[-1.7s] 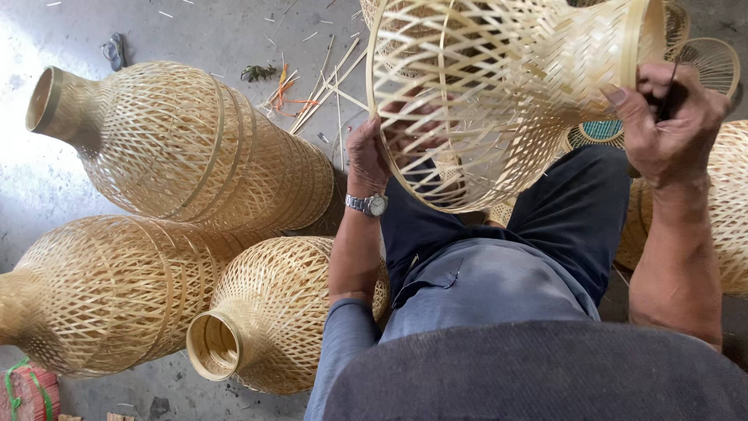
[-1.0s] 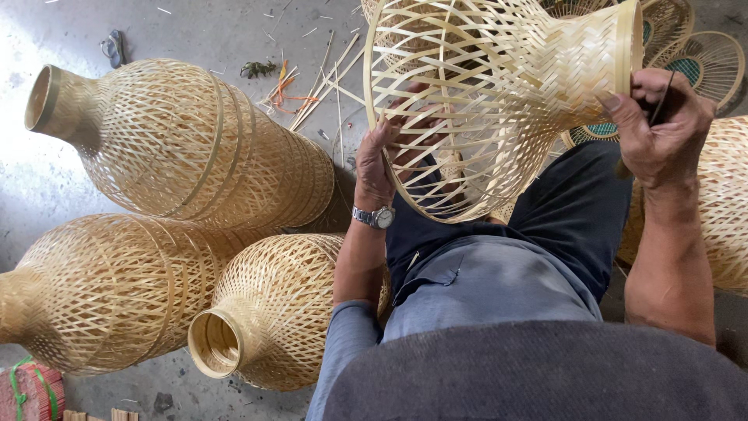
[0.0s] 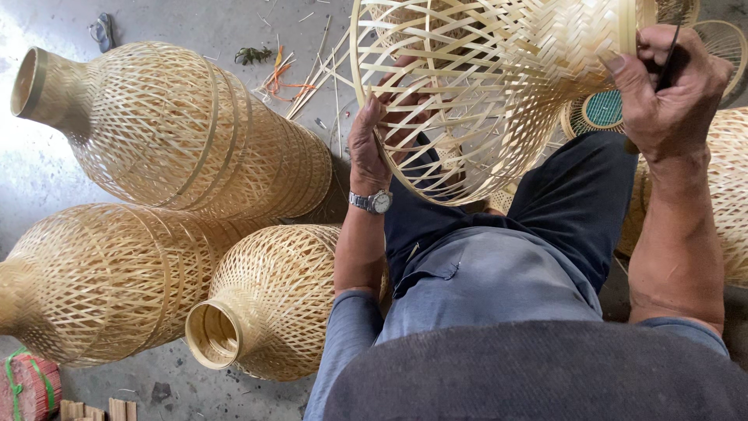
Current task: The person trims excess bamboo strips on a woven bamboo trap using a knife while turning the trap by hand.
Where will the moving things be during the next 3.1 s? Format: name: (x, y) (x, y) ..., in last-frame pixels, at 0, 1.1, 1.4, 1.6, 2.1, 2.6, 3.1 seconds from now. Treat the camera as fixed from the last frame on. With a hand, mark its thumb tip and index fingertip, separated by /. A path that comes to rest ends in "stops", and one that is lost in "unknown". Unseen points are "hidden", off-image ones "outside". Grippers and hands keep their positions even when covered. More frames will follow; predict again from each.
woven bamboo funnel trap: (489, 68) (508, 63) (511, 61) (518, 65) (518, 67) (518, 66) (514, 62)
wooden-handled knife: (664, 76) (669, 55) (667, 63) (662, 66) (654, 70) (644, 71) (679, 35)
left hand: (374, 101)/(400, 67) (402, 95)/(406, 73) (421, 87)/(404, 74) (418, 90)/(404, 73) (447, 103)/(441, 83) (447, 98)/(449, 95) (387, 110)/(397, 90)
right hand: (622, 72)/(637, 63) (635, 51)/(644, 37) (630, 57)/(646, 46) (628, 64)/(640, 51) (626, 68)/(633, 60) (615, 67)/(629, 55) (647, 38)/(657, 38)

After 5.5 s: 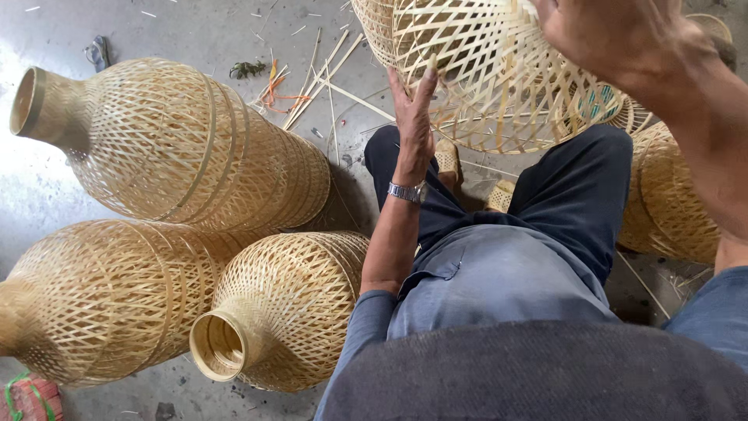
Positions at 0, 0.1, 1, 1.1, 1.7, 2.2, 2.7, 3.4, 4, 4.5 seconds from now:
woven bamboo funnel trap: (497, 58) (493, 58) (500, 54) (500, 54) (501, 80) (500, 94) (502, 90) (466, 71) (468, 77) (446, 60)
wooden-handled knife: hidden (537, 5) (568, 94) (578, 98) (634, 130) (646, 133) (652, 125) (536, 109) (553, 163) (532, 183)
left hand: (432, 78)/(391, 67) (431, 76)/(385, 70) (410, 90)/(371, 83) (401, 86)/(370, 84) (334, 90)/(390, 68) (376, 111)/(413, 91) (392, 128)/(396, 122) (400, 140)/(409, 109) (372, 128)/(381, 121) (411, 141)/(417, 110)
right hand: (536, 7)/(563, 9) (526, 21)/(557, 7) (552, 78)/(567, 57) (560, 81)/(577, 72) (598, 119)/(619, 96) (603, 118)/(633, 99) (612, 111)/(638, 103) (551, 125)/(534, 79) (528, 94)/(488, 78) (485, 120)/(456, 81)

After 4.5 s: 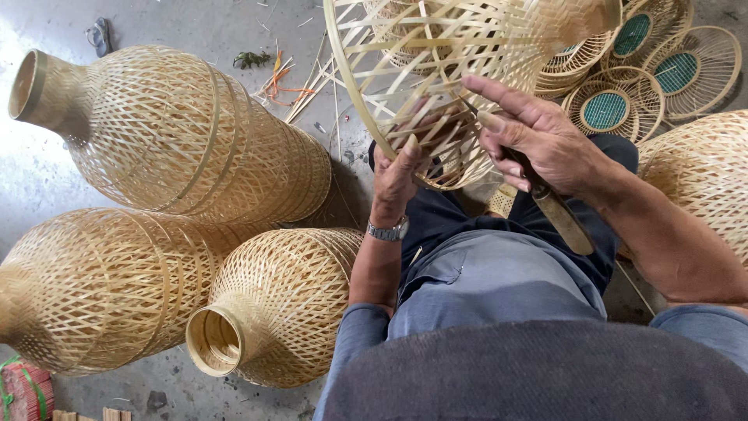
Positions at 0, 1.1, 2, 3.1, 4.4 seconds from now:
woven bamboo funnel trap: (456, 58) (423, 54) (432, 56) (412, 51) (413, 42)
wooden-handled knife: (538, 187) (538, 193) (544, 189) (524, 188) (494, 97)
left hand: (416, 139)/(423, 107) (440, 152)/(438, 116) (440, 154)/(439, 119) (448, 146)/(444, 114) (437, 137)/(435, 109)
right hand: (494, 121)/(466, 80) (494, 120)/(467, 93) (500, 116)/(471, 98) (479, 120)/(474, 91) (487, 114)/(468, 81)

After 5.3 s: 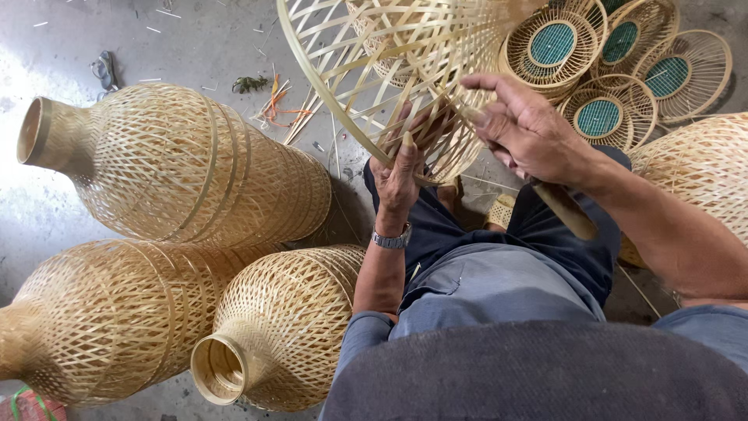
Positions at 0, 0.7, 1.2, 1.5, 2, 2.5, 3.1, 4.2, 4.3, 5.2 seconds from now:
woven bamboo funnel trap: (403, 64) (372, 59) (367, 60) (373, 59) (392, 67) (380, 67) (386, 66) (374, 63) (374, 62) (361, 51)
wooden-handled knife: (538, 184) (515, 196) (458, 105) (530, 180) (456, 104) (521, 188) (523, 188) (518, 187) (518, 187) (448, 97)
left hand: (406, 142)/(405, 107) (430, 143)/(422, 115) (427, 140)/(418, 114) (424, 138)/(414, 110) (402, 136)/(400, 100) (381, 139)/(376, 99) (384, 142)/(380, 104) (407, 144)/(397, 114) (407, 143)/(397, 112) (420, 139)/(411, 114)
right hand: (480, 117)/(464, 81) (466, 125)/(456, 88) (457, 121)/(452, 88) (460, 113)/(450, 84) (450, 113)/(443, 90) (466, 113)/(449, 110) (461, 115)/(451, 123) (461, 114)/(457, 99) (461, 111)/(453, 101) (449, 110)/(439, 78)

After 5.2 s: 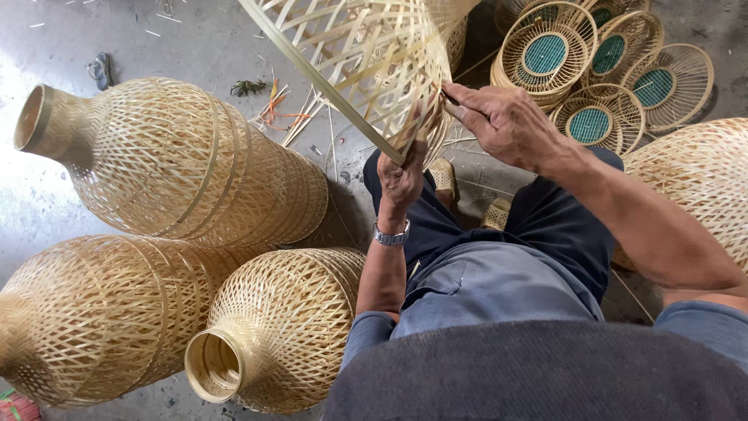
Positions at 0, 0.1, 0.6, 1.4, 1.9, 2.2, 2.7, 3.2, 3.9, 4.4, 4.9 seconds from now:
woven bamboo funnel trap: (368, 53) (374, 54) (404, 71) (383, 69) (373, 69) (363, 66) (393, 71) (378, 71) (373, 73) (369, 68) (378, 70)
wooden-handled knife: (453, 101) (454, 102) (465, 104) (515, 191) (507, 197) (516, 198) (544, 191) (524, 203) (511, 208) (521, 210) (523, 215)
left hand: (424, 141)/(415, 117) (420, 138)/(412, 110) (393, 133)/(390, 98) (401, 137)/(395, 101) (407, 137)/(398, 106) (409, 141)/(400, 109) (384, 130)/(378, 90) (375, 131)/(367, 92) (373, 135)/(364, 97) (391, 141)/(381, 105) (382, 135)/(374, 94)
right hand: (454, 113)/(445, 82) (454, 116)/(446, 83) (463, 125)/(464, 81) (464, 121)/(452, 86) (460, 121)/(452, 84) (450, 118)/(442, 87) (453, 114)/(441, 79) (456, 133)/(462, 85) (450, 141)/(456, 84) (448, 132)/(449, 85) (458, 130)/(448, 89)

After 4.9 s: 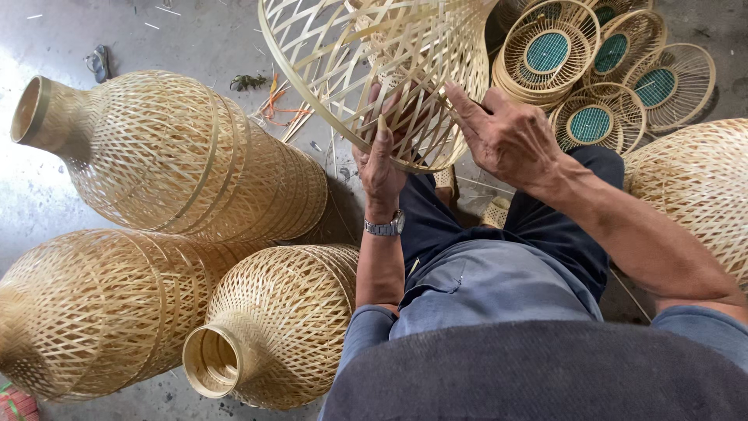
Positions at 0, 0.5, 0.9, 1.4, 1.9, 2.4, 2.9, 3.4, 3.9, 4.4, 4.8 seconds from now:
woven bamboo funnel trap: (380, 64) (378, 64) (373, 63) (374, 65) (368, 63) (369, 63) (372, 63) (378, 63) (365, 60) (390, 67) (398, 72)
wooden-handled knife: (525, 212) (528, 218) (514, 206) (510, 203) (512, 211) (554, 195) (626, 139) (572, 128) (531, 120) (537, 125) (522, 114)
left hand: (383, 131)/(375, 88) (383, 133)/(373, 94) (387, 136)/(375, 97) (391, 135)/(383, 97) (400, 138)/(389, 104) (399, 129)/(392, 97) (393, 122)/(386, 89) (387, 118)/(377, 80) (358, 123)/(347, 87) (334, 126)/(327, 91) (327, 129)/(325, 79)
right hand: (459, 126)/(450, 85) (459, 141)/(475, 90) (460, 136)/(468, 86) (465, 131)/(464, 89) (454, 130)/(463, 87) (461, 125)/(457, 95) (478, 109)/(453, 84) (462, 118)/(450, 78) (528, 115)/(528, 92) (527, 130)/(524, 112) (492, 120)/(499, 88)

